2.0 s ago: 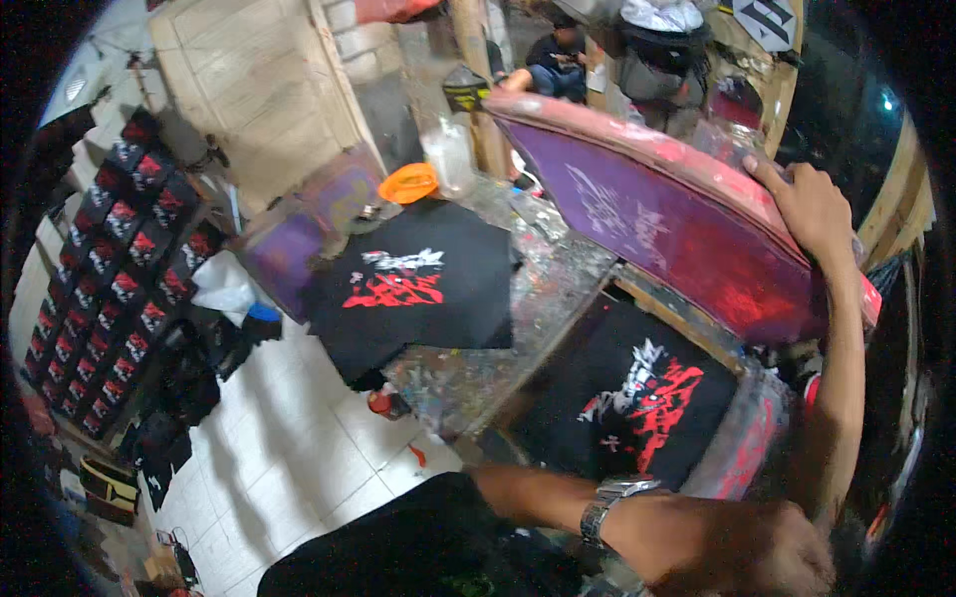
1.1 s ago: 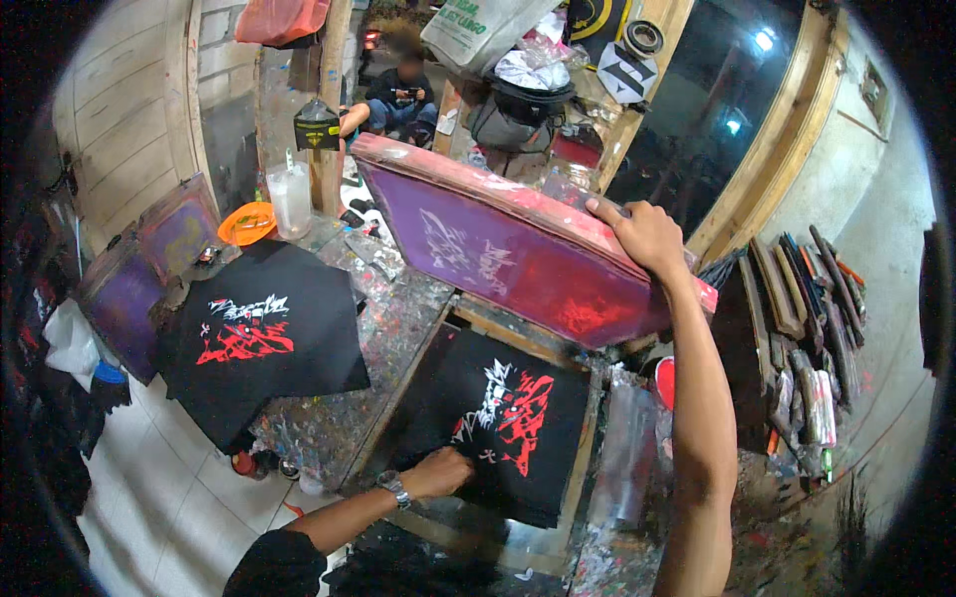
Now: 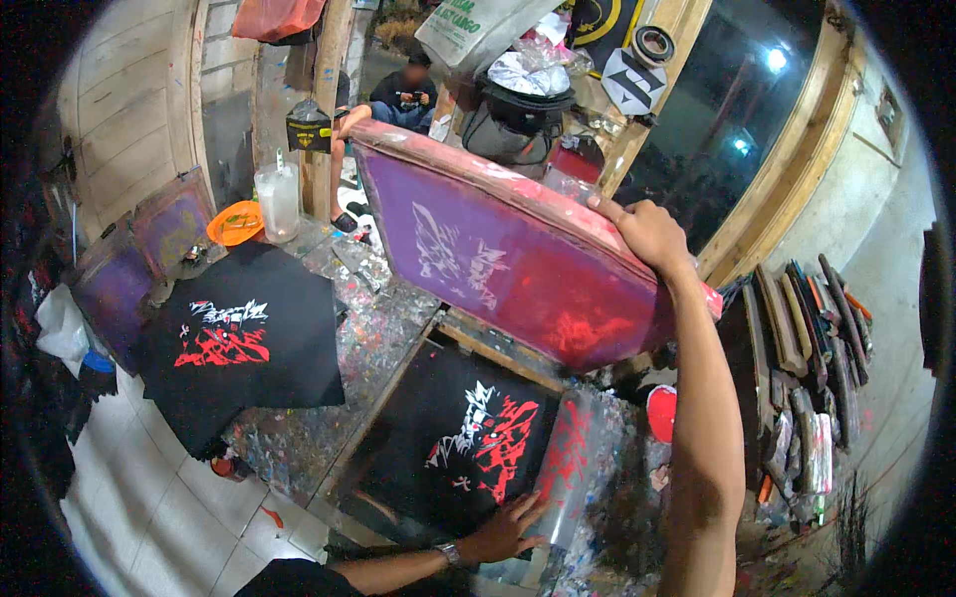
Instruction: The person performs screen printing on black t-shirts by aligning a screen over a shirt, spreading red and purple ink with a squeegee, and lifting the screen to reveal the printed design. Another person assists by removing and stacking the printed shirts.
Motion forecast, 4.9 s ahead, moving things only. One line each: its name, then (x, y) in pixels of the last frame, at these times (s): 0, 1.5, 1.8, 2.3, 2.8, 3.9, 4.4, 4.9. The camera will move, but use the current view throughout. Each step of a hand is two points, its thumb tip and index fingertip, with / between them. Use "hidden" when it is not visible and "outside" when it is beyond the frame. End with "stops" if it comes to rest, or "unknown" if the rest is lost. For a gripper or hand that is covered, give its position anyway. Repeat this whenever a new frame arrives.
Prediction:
purple and red printing screen: (523, 254) (529, 267) (517, 267) (518, 262) (520, 262) hidden (556, 277) (520, 266)
wooden squeegee: (580, 188) (609, 179) (594, 179) (593, 174) (597, 177) hidden hidden (592, 180)
clear alignment film with red print: (565, 463) (601, 480) stops
left hand: (545, 539)/(547, 501) (536, 578)/(559, 548) (528, 580)/(553, 553) (527, 580)/(553, 554) (530, 585)/(555, 559) (485, 561)/(506, 545) (436, 542)/(446, 529) (412, 514)/(424, 504)
right hand: (595, 200)/(630, 228) (652, 207)/(632, 191) (621, 201)/(608, 194) (607, 189)/(628, 211) (616, 197)/(617, 196) (582, 176)/(608, 165) (568, 181)/(600, 154) (610, 203)/(617, 198)

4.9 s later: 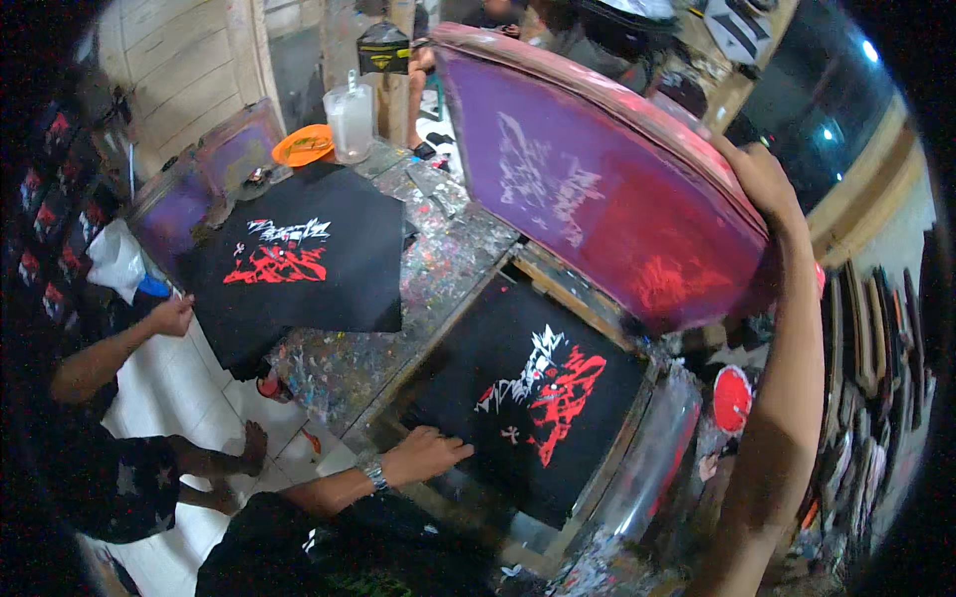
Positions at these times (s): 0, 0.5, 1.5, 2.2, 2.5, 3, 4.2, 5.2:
purple and red printing screen: (605, 201) (604, 189) (583, 189) (639, 220) (633, 212) (628, 213) (628, 213) (483, 355)
wooden squeegee: (690, 119) hidden hidden (715, 187) (716, 174) (712, 172) (719, 182) (570, 353)
black printed shirt panel: (530, 391) (487, 395) (278, 276) (284, 265) stops
clear alignment film with red print: (657, 455) (657, 455) (657, 455) (657, 455) (657, 455) (657, 455) (589, 421) (657, 447)
left hand: (448, 457)/(462, 448) (386, 395)/(380, 388) (202, 256)/(191, 245) (470, 416)/(486, 381) (455, 422)/(476, 386) (457, 417)/(477, 380) (551, 451)/(563, 429) (412, 448)/(407, 421)
right hand: (709, 146)/(715, 145) (720, 139)/(732, 164) (728, 169)/(740, 178) (683, 146)/(709, 190) (684, 142)/(708, 173) (684, 139)/(710, 161) (683, 148)/(714, 180) (551, 359)/(569, 345)

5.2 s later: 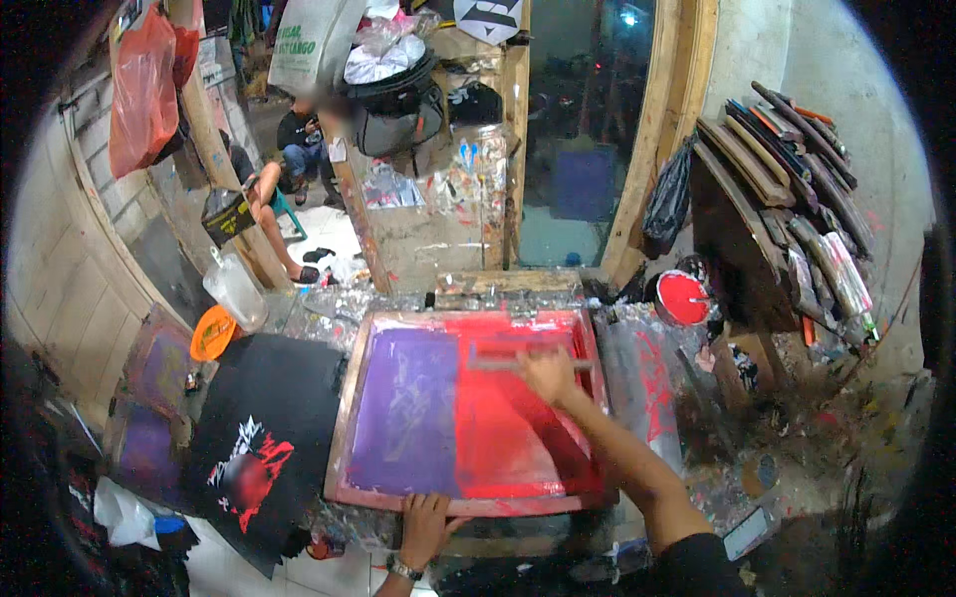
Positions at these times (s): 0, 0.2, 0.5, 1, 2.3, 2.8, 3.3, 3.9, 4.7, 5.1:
purple and red printing screen: (463, 413) (462, 418) (469, 416) (469, 387) hidden hidden hidden (474, 230) (458, 231) (470, 228)
wooden squeegee: (530, 363) (525, 337) (526, 469) (543, 419) hidden hidden hidden (494, 143) hidden hidden
black printed shirt panel: (499, 418) (499, 418) (499, 418) (499, 418) (499, 418) (499, 418) (499, 418) (526, 408) (467, 442) (364, 433)
left hand: (464, 520)/(444, 502) (461, 528)/(443, 509) (459, 529)/(443, 508) (451, 467)/(423, 443) (628, 567)/(651, 537) (617, 556)/(644, 527) (593, 495)/(602, 471) (486, 503)/(496, 485) (402, 478)/(385, 473) (279, 421)/(275, 411)
right hand: (519, 378)/(525, 357) (507, 347)/(521, 325) (525, 468)/(534, 457) (509, 439)/(555, 416) unknown

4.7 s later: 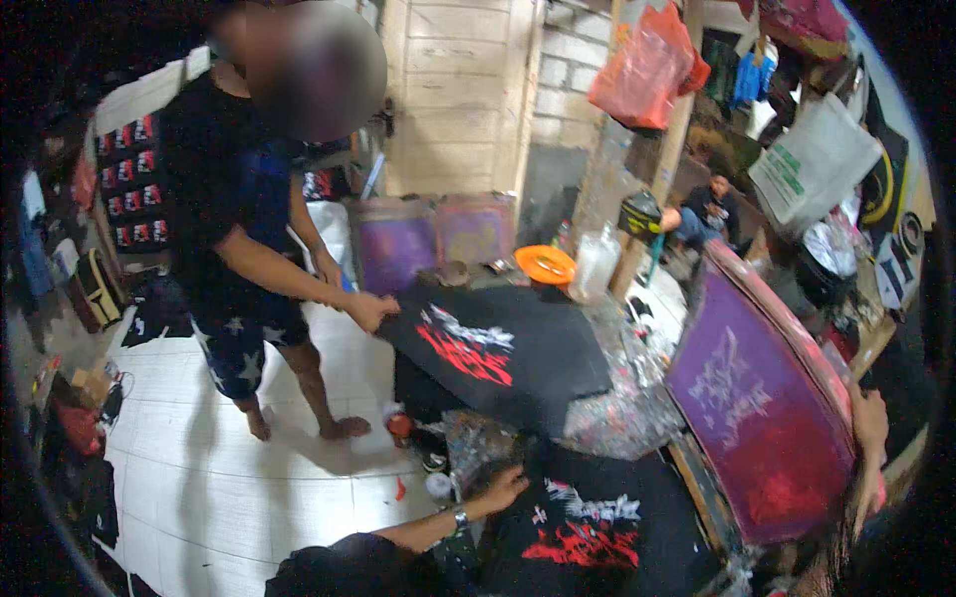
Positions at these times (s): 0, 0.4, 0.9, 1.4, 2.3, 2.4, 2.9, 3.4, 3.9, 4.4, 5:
purple and red printing screen: (759, 410) (769, 417) (769, 420) (782, 432) (780, 429) (780, 433) (782, 434) (739, 478) (620, 511) (613, 506) (606, 513)
wooden squeegee: hidden hidden (838, 407) (842, 417) (842, 411) (844, 412) (848, 410) (790, 475) (565, 583) (664, 533) (602, 565)
black printed shirt panel: (590, 522) (570, 438) (539, 372) stops
black printed shirt panel: hidden (648, 558) (640, 552) (631, 548) (628, 550) (626, 552) (623, 556) (628, 583) hidden hidden hidden
left hand: (531, 484)/(526, 468) (540, 363)/(542, 356) (587, 566)/(615, 556) (588, 569)/(615, 547) (575, 579)/(613, 556) (575, 574)/(612, 552) (573, 531)/(605, 516) (669, 462)/(684, 421) (517, 538)/(527, 517) (513, 542)/(523, 520) (494, 542)/(509, 521)
right hand: (851, 384)/(864, 401) (852, 387)/(864, 414) (825, 385)/(838, 420) (828, 387)/(837, 422) (832, 382)/(843, 409) (835, 384)/(847, 407) (833, 378)/(849, 398) (759, 431)/(773, 447) (563, 582)/(576, 575) (657, 531)/(677, 525) (604, 563)/(617, 573)

